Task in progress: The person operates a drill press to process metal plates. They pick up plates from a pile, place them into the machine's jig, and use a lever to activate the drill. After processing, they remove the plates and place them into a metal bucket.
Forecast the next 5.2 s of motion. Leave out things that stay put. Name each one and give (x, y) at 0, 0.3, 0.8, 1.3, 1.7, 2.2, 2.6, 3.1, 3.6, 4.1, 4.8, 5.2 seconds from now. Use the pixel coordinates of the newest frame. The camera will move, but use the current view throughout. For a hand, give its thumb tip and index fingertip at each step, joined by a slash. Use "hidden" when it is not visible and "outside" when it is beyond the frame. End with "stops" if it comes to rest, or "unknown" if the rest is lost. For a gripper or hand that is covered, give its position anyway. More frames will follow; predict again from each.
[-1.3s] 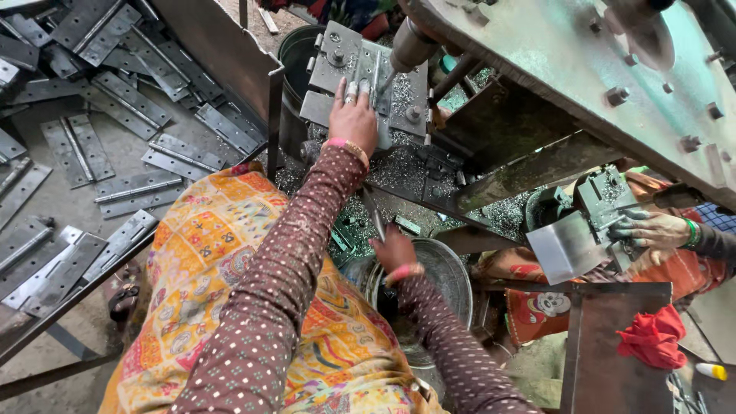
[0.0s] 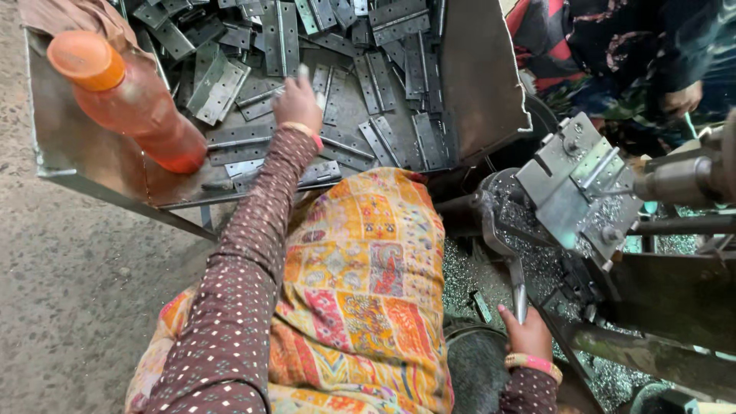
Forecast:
steel hinge plate with holes: hidden (269, 38) (376, 69) (572, 205) (586, 213) (586, 214) (592, 211) (591, 214) (599, 194) (610, 186) (608, 183) (594, 208)
metal drill press lever: (517, 290) (521, 295) (521, 295) (514, 294) (523, 290) (526, 287) (513, 293) (497, 299) (500, 294) (516, 290) (491, 300) (539, 294)
left hand: (313, 93)/(302, 74) (297, 66)/(273, 39) (375, 83)/(360, 55) (570, 237)/(567, 208) (565, 235)/(562, 222) (569, 241)/(563, 223) (576, 235)/(564, 219) (569, 237)/(555, 224) (576, 223)/(570, 202) (575, 219)/(563, 216) (583, 206)/(570, 203) (555, 250)/(544, 240)
right hand: (500, 308)/(512, 322) (503, 309)/(513, 323) (502, 307)/(516, 315) (495, 311)/(512, 320) (504, 305)/(523, 314) (506, 306)/(522, 315) (495, 308)/(509, 320) (478, 312)/(489, 320) (483, 309)/(495, 317) (497, 306)/(510, 319) (478, 312)/(485, 324) (552, 300)/(567, 308)

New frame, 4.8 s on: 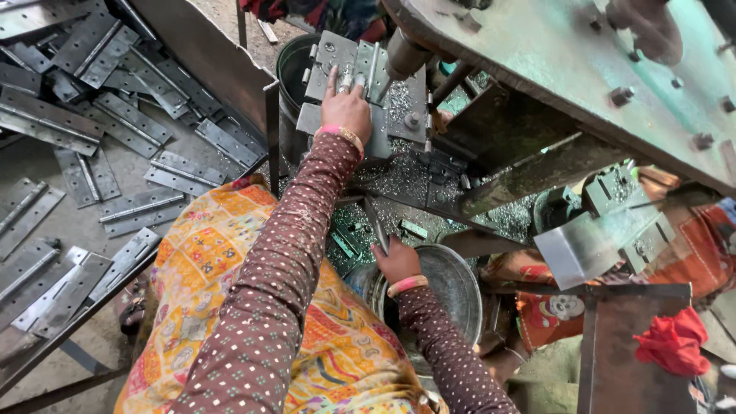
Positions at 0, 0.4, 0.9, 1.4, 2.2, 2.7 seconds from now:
steel hinge plate with holes: (369, 72) (369, 102) (387, 110) (362, 127) (371, 103) (370, 96)
metal drill press lever: (377, 225) (388, 199) (392, 200) (389, 199) (393, 202) (388, 205)
left hand: (367, 105)/(362, 108) (370, 156)/(361, 154) (403, 120)/(394, 122) (377, 158)/(350, 125) (374, 138)/(362, 128) (366, 131)/(358, 125)
right hand: (373, 243)/(389, 246) (396, 196)/(414, 192) (406, 191)/(422, 188) (399, 194)/(414, 192) (387, 230)/(408, 220) (386, 231)/(404, 222)

